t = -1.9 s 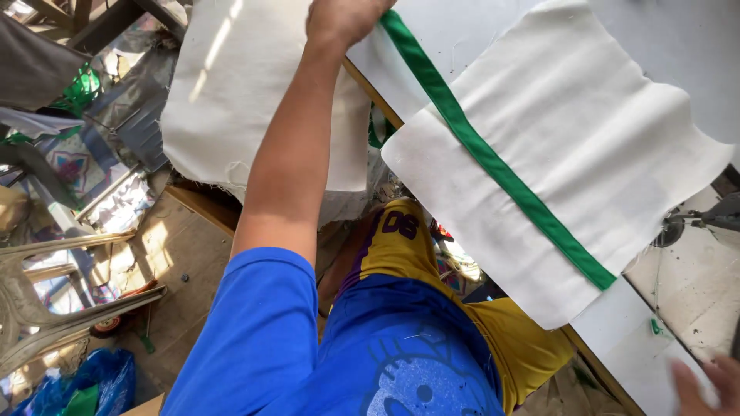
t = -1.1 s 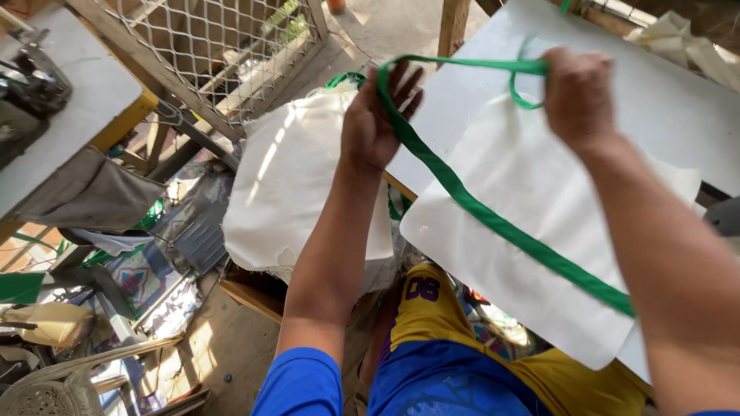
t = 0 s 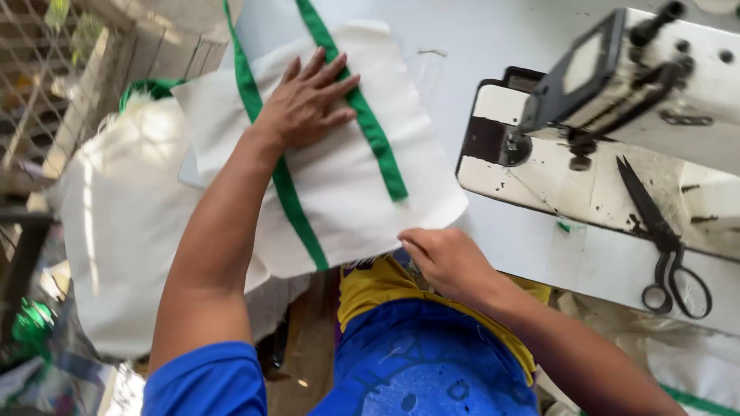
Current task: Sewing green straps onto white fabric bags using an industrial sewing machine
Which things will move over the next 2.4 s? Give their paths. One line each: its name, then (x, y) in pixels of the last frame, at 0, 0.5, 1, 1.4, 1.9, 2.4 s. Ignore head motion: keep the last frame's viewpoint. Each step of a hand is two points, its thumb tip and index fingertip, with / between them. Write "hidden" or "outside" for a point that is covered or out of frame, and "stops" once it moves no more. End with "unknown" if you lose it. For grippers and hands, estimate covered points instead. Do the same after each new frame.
white fabric bag panel: (330, 156) (416, 192) (413, 205) (436, 188) (433, 185) (429, 183)
green strap: (347, 87) (466, 144) (476, 157) (498, 159) (493, 165) (491, 167)
left hand: (355, 118)/(360, 81) (463, 209)/(483, 164) (460, 212)/(486, 174) (499, 182)/(502, 132) (489, 189)/(504, 150) (486, 190)/(492, 150)
right hand: (410, 232)/(406, 228) (574, 160)/(583, 173) (506, 236)/(501, 230) (531, 160)/(544, 153) (513, 154)/(511, 155) (510, 146)/(512, 154)

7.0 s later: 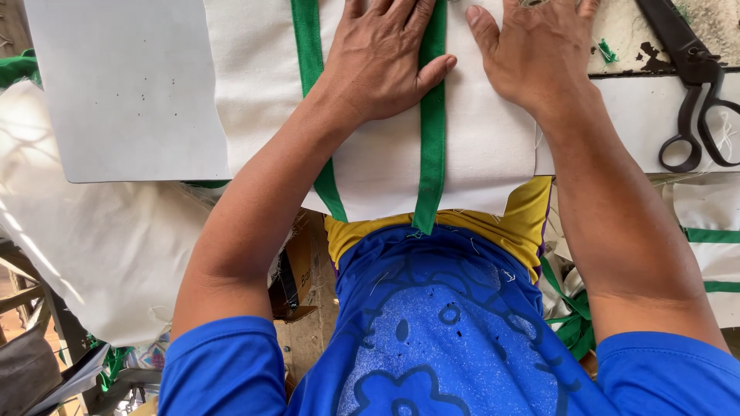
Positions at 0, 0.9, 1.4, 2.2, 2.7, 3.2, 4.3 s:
white fabric bag panel: (379, 92) (382, 90) (376, 89) (390, 106) (386, 150) (388, 136) (392, 131)
green strap: (434, 92) (440, 88) (441, 89) (445, 101) (439, 140) (441, 127) (445, 129)
left hand: (456, 59)/outside (457, 60)/outside (459, 65)/outside (412, 224)/(404, 188) (413, 246)/(420, 237) (423, 249)/(424, 240) unknown
right hand: (473, 10)/outside (479, 13)/outside (496, 90)/(526, 40) (434, 234)/(440, 227) (441, 247)/(442, 258) (439, 255)/(438, 262) (438, 251)/(440, 251)

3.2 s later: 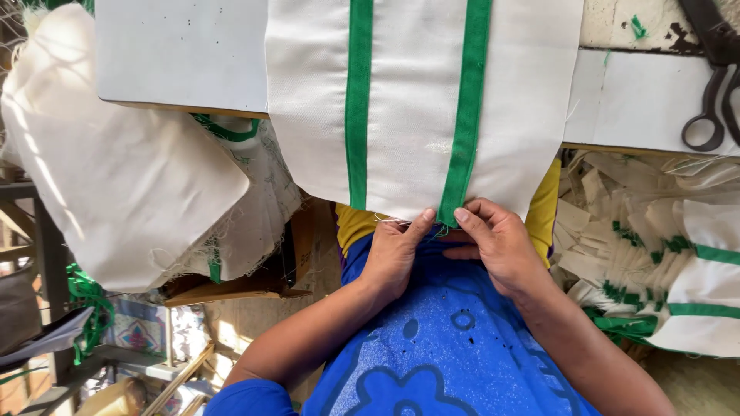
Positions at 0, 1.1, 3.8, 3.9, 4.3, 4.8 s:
green strap: (472, 81) (474, 89) (467, 105) (467, 103) stops
right hand: (454, 212)/(452, 220) (452, 213)/(454, 213) (444, 233)/(451, 232) (445, 230)/(451, 229) (453, 216)/(455, 207) (455, 217)/(455, 217)

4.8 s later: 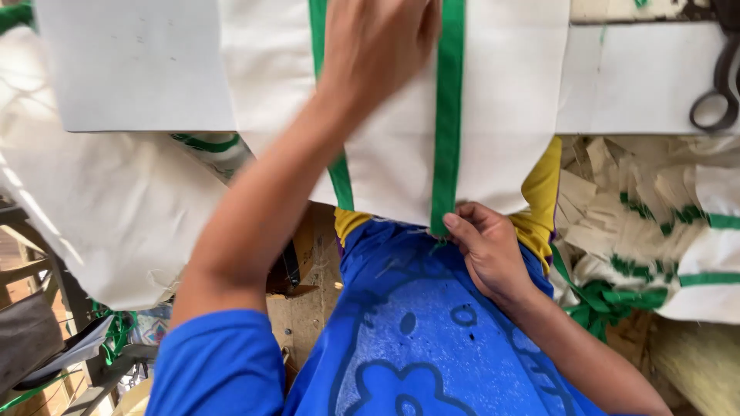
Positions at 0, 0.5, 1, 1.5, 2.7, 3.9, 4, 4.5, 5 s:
white fabric bag panel: (395, 87) (392, 78) (391, 75) (385, 63) (377, 50) (380, 48) (378, 50) (373, 55) (381, 45)
green strap: (450, 87) (446, 77) (448, 71) (440, 51) (425, 25) (433, 22) (431, 23) (427, 35) (447, 33)
black scissors: (724, 58) (724, 58) (724, 58) (724, 58) (601, 27) (513, 185) (519, 196) (497, 218) outside
left hand: (428, 29)/(412, 41) (425, 179)/(433, 181) (428, 171)/(436, 175) (421, 169)/(434, 177) (420, 162)/(415, 159) (429, 173)/(423, 169) (421, 176)/(420, 174) (415, 187)/(418, 187) (439, 193)/(428, 186)
right hand: (445, 217)/(445, 216) (443, 215)/(443, 218) (447, 217)/(442, 221) (458, 211)/(456, 219) (635, 74)/(609, 66) (481, 175)/(516, 177) (480, 193)/(519, 186) (467, 207)/(499, 208) outside

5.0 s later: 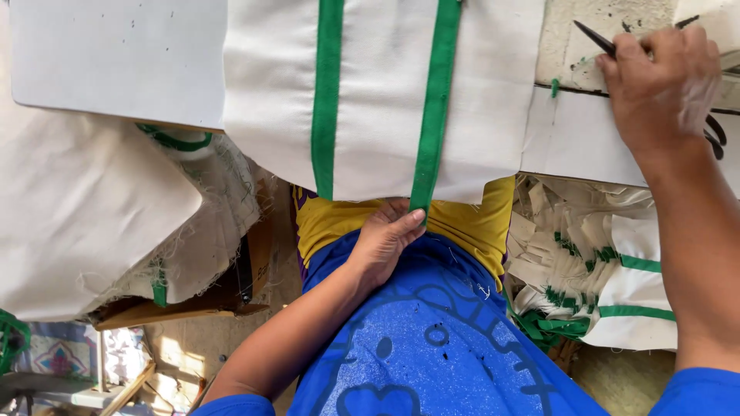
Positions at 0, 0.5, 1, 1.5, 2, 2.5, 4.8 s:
white fabric bag panel: (382, 75) (383, 118) (390, 117) (385, 122) (385, 122) (383, 128) (403, 101)
green strap: (441, 75) (432, 115) (440, 119) (437, 124) (437, 124) (436, 126) (445, 101)
black scissors: (659, 79) (673, 99) stops
left hand: (420, 216)/(410, 208) (400, 213)/(400, 212) (405, 224)/(412, 216) (410, 233)/(406, 221) (413, 233)/(405, 216) (411, 237)/(404, 225) unknown
right hand: (593, 57)/(624, 43) (493, 247)/(488, 236) (432, 247)/(426, 237) (423, 254)/(424, 243) (424, 253)/(423, 242) (431, 257)/(429, 250) (445, 247)/(430, 230)

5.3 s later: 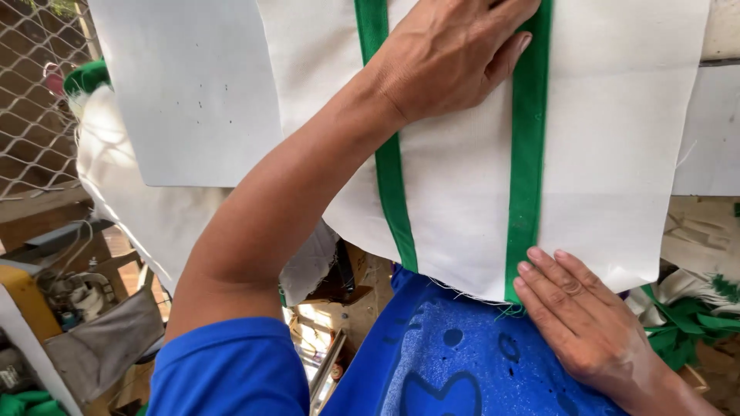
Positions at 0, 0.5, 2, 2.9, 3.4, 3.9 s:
white fabric bag panel: (480, 127) (459, 140) (447, 19) outside outside hidden
green strap: (528, 121) (527, 141) outside outside hidden hidden
right hand: (534, 307)/(512, 280) (526, 295)/(507, 271) (522, 47)/(519, 27) (558, 43)/outside (563, 39)/outside outside

